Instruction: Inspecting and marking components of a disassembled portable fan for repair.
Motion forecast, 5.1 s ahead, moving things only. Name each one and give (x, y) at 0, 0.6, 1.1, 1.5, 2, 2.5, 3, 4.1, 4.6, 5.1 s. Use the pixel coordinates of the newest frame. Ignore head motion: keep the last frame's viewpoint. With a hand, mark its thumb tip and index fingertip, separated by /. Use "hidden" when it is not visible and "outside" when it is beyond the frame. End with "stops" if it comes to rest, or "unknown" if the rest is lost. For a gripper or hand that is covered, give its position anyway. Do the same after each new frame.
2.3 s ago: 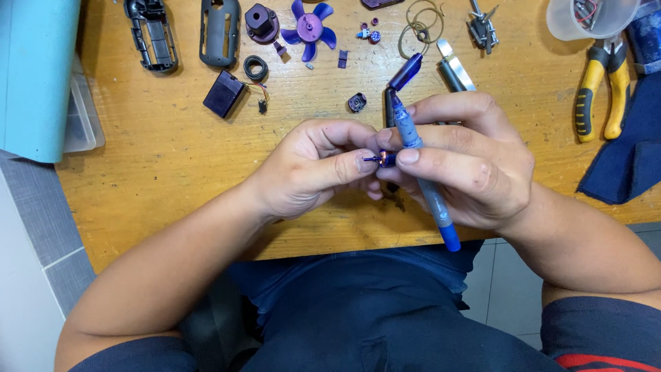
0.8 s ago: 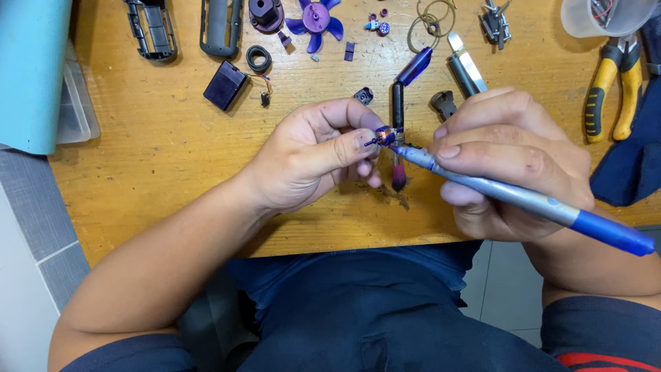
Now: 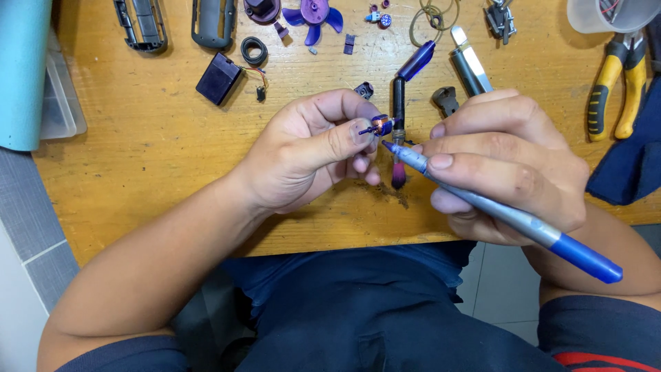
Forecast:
small motor rotor with copper windings: (381, 126) (381, 131) (379, 126) (381, 129) (380, 131) (381, 132) (382, 137) (390, 157) stops
blue and silver marker pen: (502, 212) (511, 206) (504, 206) (503, 211) (515, 211) (515, 212) (524, 213) (539, 206) (540, 210) (536, 214)
left hand: (365, 136)/(374, 127) (366, 139)/(374, 132) (364, 138)/(372, 128) (366, 138)/(374, 131) (366, 140)/(375, 131) (365, 140)/(374, 134) (368, 144)/(378, 137) (379, 157)/(387, 153) stops
right hand: (442, 198)/(433, 164) (445, 190)/(445, 156) (445, 192)/(441, 155) (435, 191)/(434, 161) (446, 192)/(442, 159) (445, 193)/(441, 161) (454, 201)/(447, 162) (475, 198)/(464, 167) (472, 202)/(466, 170) (468, 215)/(461, 176)

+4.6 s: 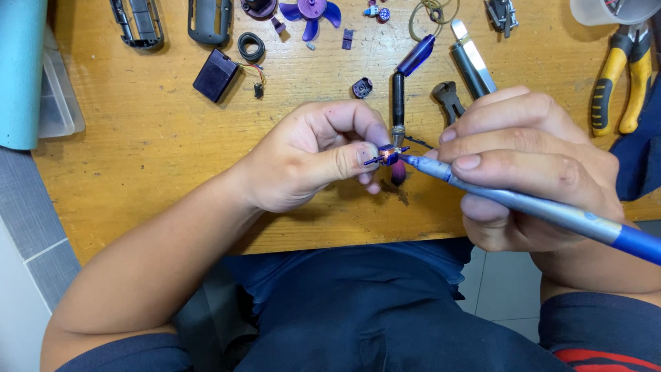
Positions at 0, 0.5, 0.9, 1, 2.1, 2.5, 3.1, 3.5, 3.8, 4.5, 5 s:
small motor rotor with copper windings: (388, 155) (388, 155) (385, 152) (386, 151) (381, 140) (380, 144) (384, 148) (382, 137) (379, 139) (383, 139) (386, 147)
blue and silver marker pen: (539, 209) (535, 212) (534, 207) (536, 210) (509, 221) (519, 220) (538, 216) (523, 215) (527, 216) (514, 218) (529, 214)
left hand: (373, 155)/(384, 149) (373, 155)/(384, 149) (373, 154)/(383, 147) (372, 152)/(381, 145) (366, 145)/(378, 137) (365, 148)/(377, 143) (371, 153)/(379, 146) (368, 145)/(379, 136) (366, 148)/(377, 139) (368, 147)/(378, 139) (371, 151)/(381, 145)
right hand: (470, 200)/(463, 167) (465, 213)/(458, 174) (467, 202)/(460, 169) (468, 207)/(460, 173) (444, 208)/(437, 173) (446, 207)/(443, 170) (464, 208)/(456, 170) (453, 210)/(443, 174) (463, 205)/(453, 169) (447, 209)/(444, 172) (459, 204)/(451, 166)

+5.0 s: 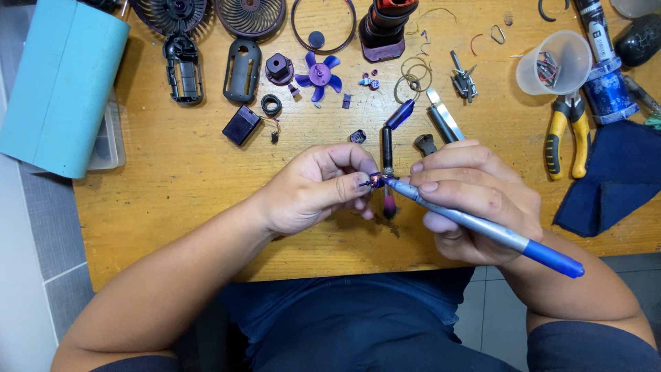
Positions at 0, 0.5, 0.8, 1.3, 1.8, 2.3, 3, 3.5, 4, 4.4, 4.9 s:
small motor rotor with copper windings: (376, 181) (380, 185) (377, 184) (381, 178) (382, 182) (382, 182) (381, 182) (380, 182) (370, 162) (360, 143) (365, 146)
blue and silver marker pen: (484, 226) (488, 230) (492, 228) (512, 224) (500, 228) (502, 225) (501, 229) (498, 228) (501, 227) (461, 220) (463, 199)
left hand: (364, 183)/(372, 180) (366, 188)/(374, 180) (367, 188)/(374, 181) (369, 177)/(367, 169) (370, 182)/(371, 172) (369, 182)/(372, 172) (368, 182)/(370, 173) (368, 181)/(371, 172) (359, 166)/(361, 161) (348, 156)/(354, 153) (353, 158)/(356, 156)
right hand: (432, 220)/(424, 191) (436, 225)/(426, 194) (439, 224)/(432, 192) (451, 220)/(445, 189) (442, 223)/(431, 197) (443, 220)/(437, 194) (441, 215)/(435, 195) (439, 218)/(431, 195) (446, 217)/(442, 190) (419, 210)/(417, 182) (429, 182)/(430, 173)

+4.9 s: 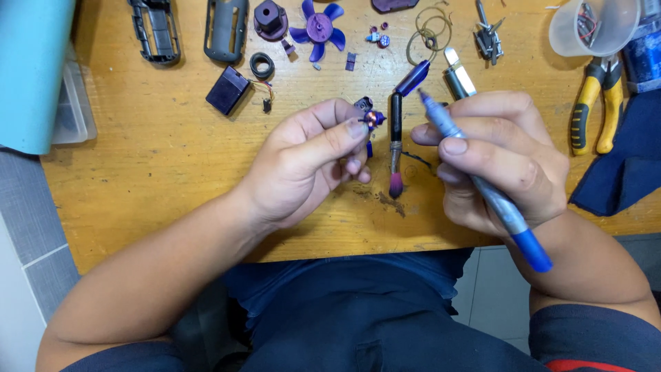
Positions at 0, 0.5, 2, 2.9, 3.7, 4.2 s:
small motor rotor with copper windings: (373, 119) (397, 152) (395, 149) (381, 133) stops
blue and silver marker pen: (485, 183) (448, 156) (441, 156) (483, 206) (483, 206) (492, 208)
left hand: (359, 133)/(363, 131) (382, 158)/(382, 159) (376, 152)/(379, 153) (365, 142)/(373, 139) stops
right hand: (446, 162)/(449, 152) (397, 168)/(417, 129) (401, 169)/(420, 131) (435, 201)/(427, 163) (434, 198)/(429, 164) (441, 202)/(432, 163)

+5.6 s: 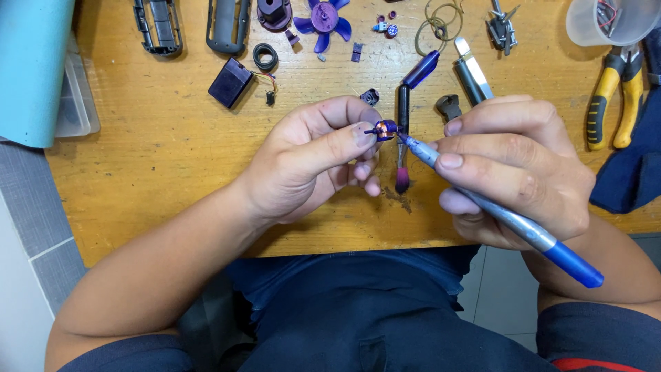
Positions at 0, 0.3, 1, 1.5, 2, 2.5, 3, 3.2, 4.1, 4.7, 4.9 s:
small motor rotor with copper windings: (385, 130) (385, 131) (388, 133) (398, 145) (407, 180) (408, 201) (405, 192) (404, 189) (404, 182) (382, 127) (395, 145)
blue and silver marker pen: (500, 210) (498, 210) (496, 213) (480, 156) (472, 177) (470, 214) (464, 202) (461, 200) (459, 183) (527, 201) (468, 193)
left hand: (368, 140)/(374, 135) (369, 140)/(378, 135) (370, 138)/(379, 135) (381, 150)/(387, 147) (388, 178)/(394, 167) (393, 197)/(393, 185) (386, 185)/(400, 174) (386, 184)/(394, 175) (386, 181)/(398, 172) (366, 139)/(375, 127) (380, 151)/(386, 143)
right hand: (450, 200)/(443, 164) (448, 202)/(442, 163) (445, 204)/(439, 165) (419, 170)/(458, 148) (412, 191)/(458, 176) (417, 203)/(454, 203) (417, 204)/(448, 193) (418, 200)/(447, 190) (410, 194)/(445, 174) (465, 182)/(476, 156) (422, 177)/(439, 169)

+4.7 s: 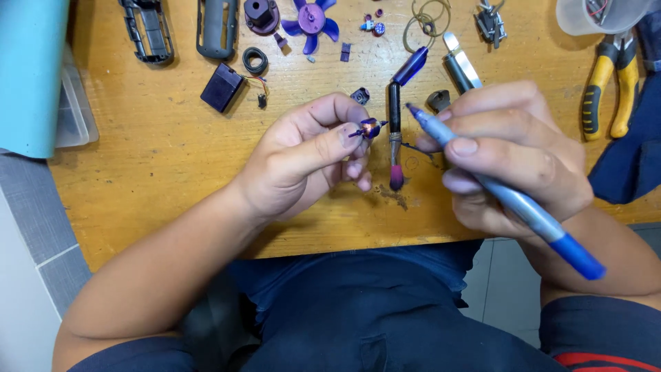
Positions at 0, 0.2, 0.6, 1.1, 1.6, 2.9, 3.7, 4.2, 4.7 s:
small motor rotor with copper windings: (369, 128) (382, 144) (387, 149) (388, 156) (388, 153) (388, 161) stops
blue and silver marker pen: (505, 192) (451, 187) (433, 183) (436, 184) (437, 179) (534, 203) (524, 210) (523, 206) (527, 203)
left hand: (354, 140)/(362, 128) (367, 151)/(374, 144) (372, 153)/(381, 143) (373, 155)/(382, 148) (373, 155)/(379, 150) (372, 163)/(380, 156) stops
right hand: (447, 177)/(455, 151) (407, 174)/(421, 165) (398, 171)/(415, 160) (402, 174)/(418, 162) (399, 174)/(422, 163) (471, 201)/(455, 172) (459, 204)/(449, 175) (459, 202)/(446, 175) (465, 194)/(450, 172)

